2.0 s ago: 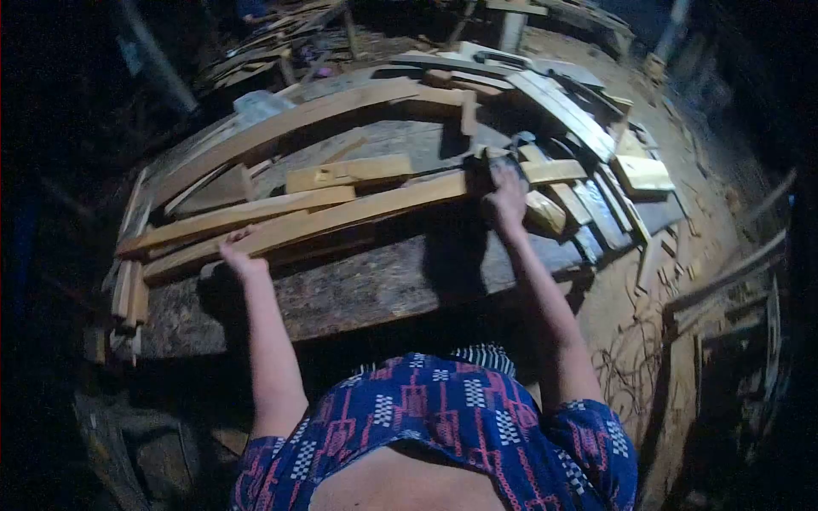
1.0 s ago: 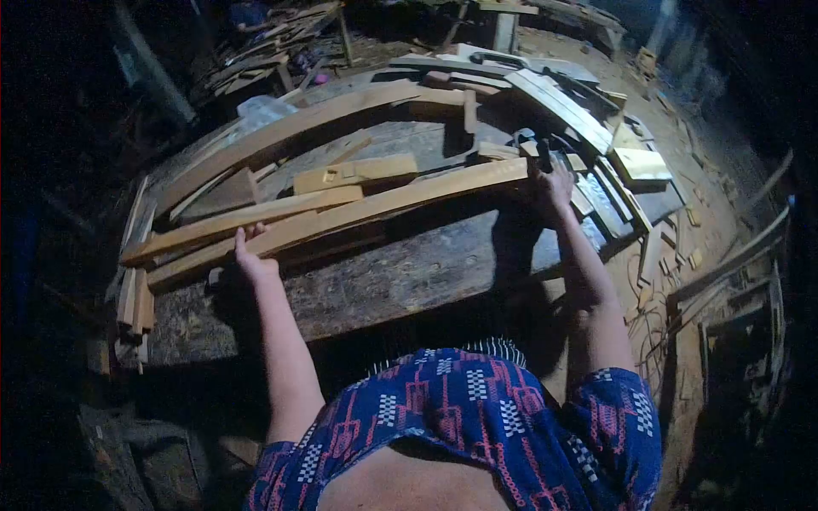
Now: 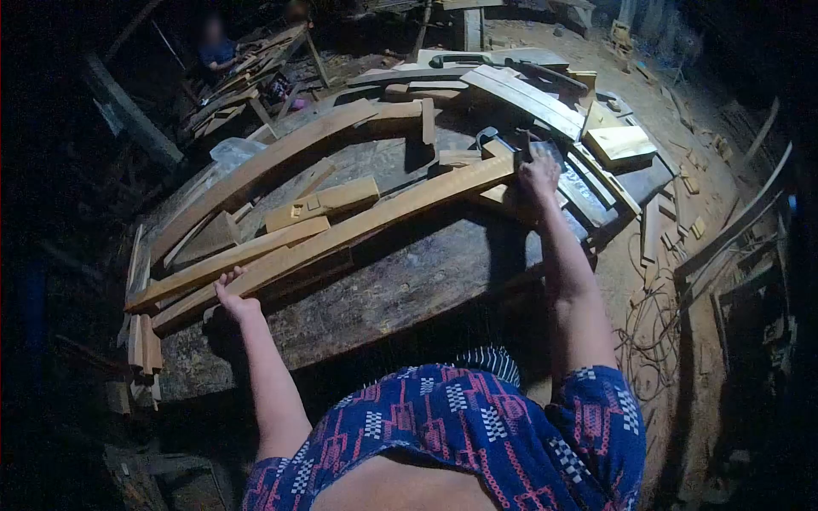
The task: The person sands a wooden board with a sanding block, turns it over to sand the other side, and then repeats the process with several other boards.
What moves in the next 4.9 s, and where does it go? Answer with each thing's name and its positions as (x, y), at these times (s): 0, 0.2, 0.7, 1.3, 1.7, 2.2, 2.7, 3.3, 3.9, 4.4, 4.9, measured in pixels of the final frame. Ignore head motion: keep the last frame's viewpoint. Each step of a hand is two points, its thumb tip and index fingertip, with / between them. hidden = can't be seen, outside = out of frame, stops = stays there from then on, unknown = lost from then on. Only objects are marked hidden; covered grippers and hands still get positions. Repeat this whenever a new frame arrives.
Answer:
dark sanding block: (533, 149) (457, 172) (246, 270) (498, 155) (416, 191) (535, 149) (415, 196) (313, 235) (305, 241) (409, 193) (532, 146)
left hand: (214, 284)/(225, 277) (212, 285)/(225, 276) (212, 294)/(225, 266) (218, 278)/(227, 275) (217, 280)/(225, 278) (214, 284)/(225, 279) (214, 284)/(226, 277) (208, 300)/(220, 271) (208, 290)/(219, 274) (219, 278)/(229, 276) unknown
right hand: (519, 167)/(528, 145) (443, 208)/(446, 173) (248, 304)/(229, 282) (488, 183)/(493, 160) (429, 213)/(417, 193) (518, 171)/(526, 150) (431, 236)/(416, 205) (325, 271)/(301, 247) (331, 261)/(304, 247) (417, 221)/(403, 195) (529, 160)/(536, 144)

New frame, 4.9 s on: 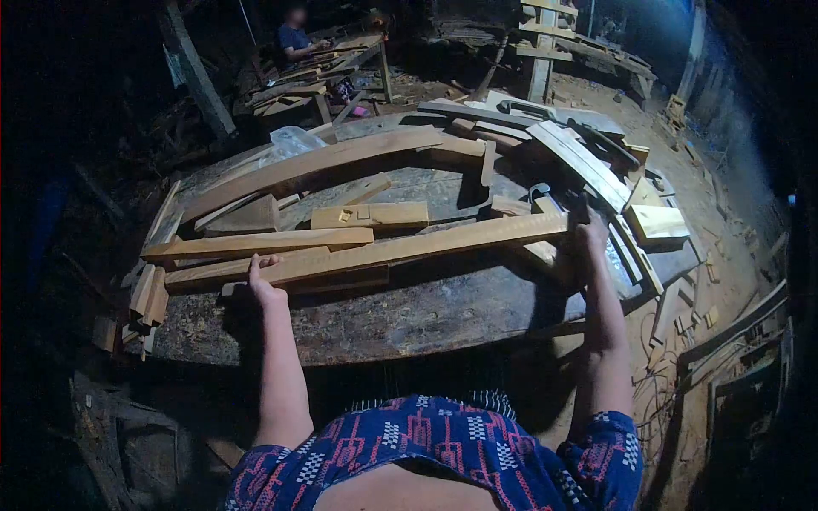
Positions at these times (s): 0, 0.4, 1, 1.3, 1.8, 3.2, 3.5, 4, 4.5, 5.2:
dark sanding block: (579, 211) (569, 225) (537, 223) (546, 217) (338, 254) (511, 220) (592, 210) (581, 213) (501, 221) (407, 236)
right hand: (573, 223)/(583, 209) (568, 243)/(571, 223) (532, 248)/(532, 221) (535, 238)/(537, 225) (354, 285)/(332, 262) (509, 247)/(508, 222) (585, 226)/(595, 216) (574, 228)/(580, 209) (493, 250)/(492, 219) (409, 264)/(396, 240)

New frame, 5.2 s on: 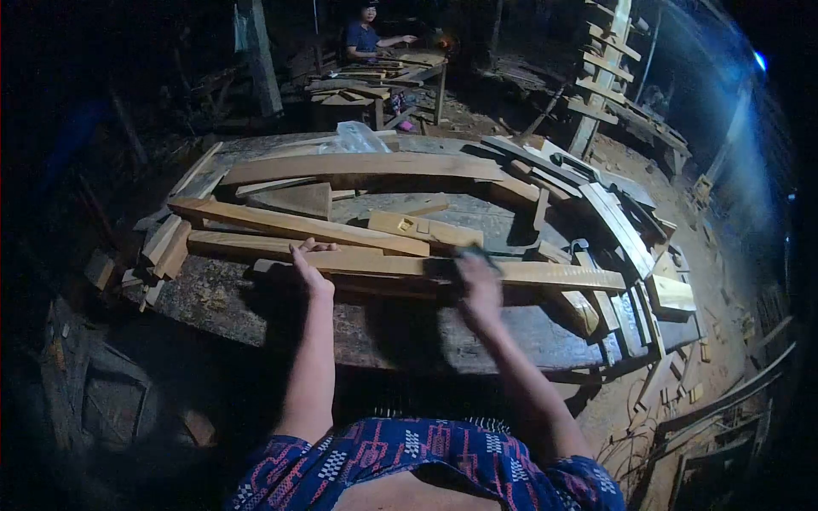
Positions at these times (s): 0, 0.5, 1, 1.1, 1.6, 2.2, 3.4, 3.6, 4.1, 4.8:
dark sanding block: (472, 259) (360, 258) (573, 267) (522, 261) (622, 275) (617, 279) (480, 260) (347, 254) (540, 265) (552, 269)
left hand: (290, 247)/(312, 243) (286, 251)/(311, 237) (308, 241)/(313, 242) (309, 242)/(314, 243) (306, 242)/(314, 243) (302, 242)/(313, 242) (292, 246)/(312, 242) (297, 250)/(314, 241) (304, 242)/(313, 244) (310, 241)/(314, 245)
right hand: (467, 286)/(461, 261) (368, 289)/(347, 266) (552, 287)/(565, 263) (513, 293)/(519, 262) (613, 277)/(622, 272) (602, 284)/(612, 270) (470, 287)/(469, 257) (340, 283)/(327, 254) (532, 283)/(536, 256) (529, 290)/(546, 265)

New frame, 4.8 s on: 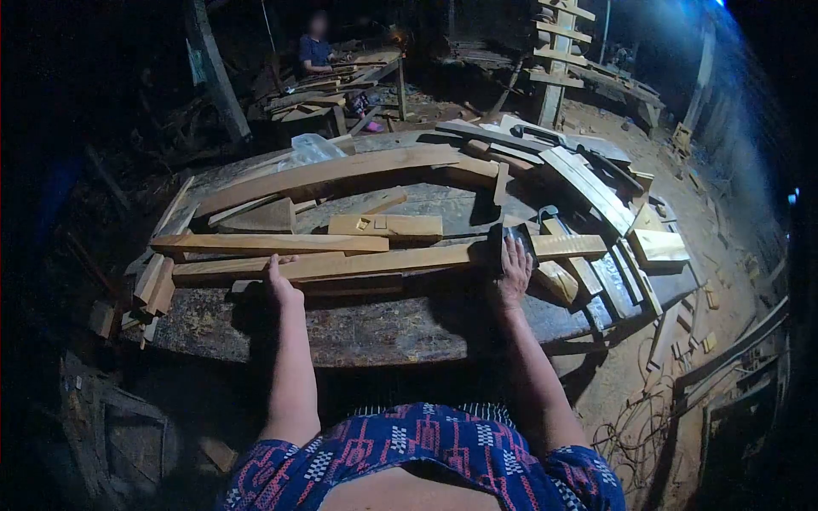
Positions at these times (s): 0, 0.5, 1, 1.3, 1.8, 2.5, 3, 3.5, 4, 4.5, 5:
dark sanding block: (514, 241) (512, 241) (442, 253) (507, 243) (465, 252) (562, 242) (590, 237) (319, 263) (391, 250) (467, 244) (597, 233)
left hand: (274, 256)/(278, 259) (274, 255)/(279, 259) (273, 256)/(279, 260) (272, 255)/(278, 257) (275, 255)/(283, 257) (275, 254)/(282, 259) (266, 259)/(278, 258) (256, 265)/(278, 253) (260, 261)/(277, 255) (274, 255)/(277, 257) (275, 256)/(277, 256)
right hand: (494, 267)/(506, 238) (495, 266)/(504, 239) (439, 280)/(432, 252) (497, 261)/(496, 239) (468, 277)/(459, 253) (549, 263)/(552, 241) (580, 251)/(588, 238) (318, 300)/(304, 270) (399, 277)/(382, 253) (477, 273)/(463, 249) (592, 238)/(599, 236)

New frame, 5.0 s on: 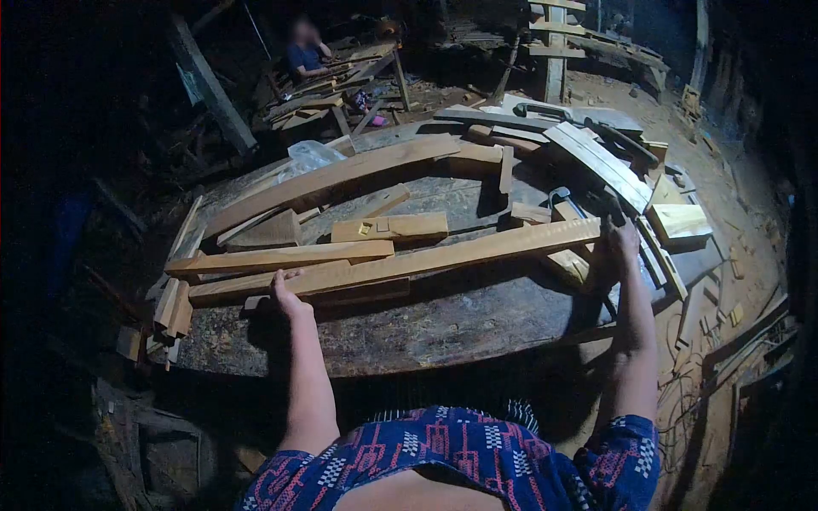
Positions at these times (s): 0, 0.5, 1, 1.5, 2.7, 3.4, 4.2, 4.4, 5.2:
dark sanding block: (612, 213) (608, 227) (530, 237) (607, 223) (457, 248) (547, 232) (611, 221) (600, 224) (308, 280)
left hand: (279, 272)/(282, 272) (278, 272)/(284, 273) (279, 272)/(284, 273) (275, 274)/(283, 272) (270, 277)/(284, 271) (281, 270)/(289, 275) (278, 271)/(287, 275) (277, 271)/(285, 271) (264, 291)/(284, 268)
right hand: (607, 220)/(615, 217) (600, 237)/(605, 219) (525, 266)/(520, 236) (600, 236)/(605, 221) (469, 273)/(453, 252) (539, 256)/(538, 229) (605, 234)/(607, 224) (589, 240)/(598, 219) (316, 310)/(298, 289)

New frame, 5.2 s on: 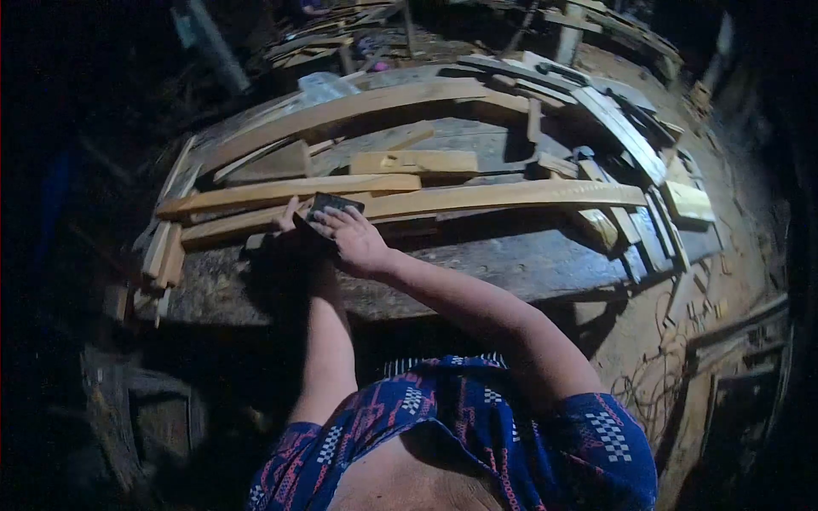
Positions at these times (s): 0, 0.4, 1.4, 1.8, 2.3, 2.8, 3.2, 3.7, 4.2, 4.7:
dark sanding block: (331, 211) (604, 186) (625, 192) (597, 195) (643, 193) (640, 186) (630, 186) (632, 180) (634, 180) (636, 186)
left hand: (276, 225)/(298, 200) (293, 205)/(300, 204) stops
right hand: (338, 245)/(318, 221) (586, 202)/(599, 180) (611, 205)/(622, 185) (588, 220)/(593, 192) (643, 198)/(647, 196) (634, 189)/(643, 188) (625, 192)/(634, 186) (625, 185)/(637, 182) stops

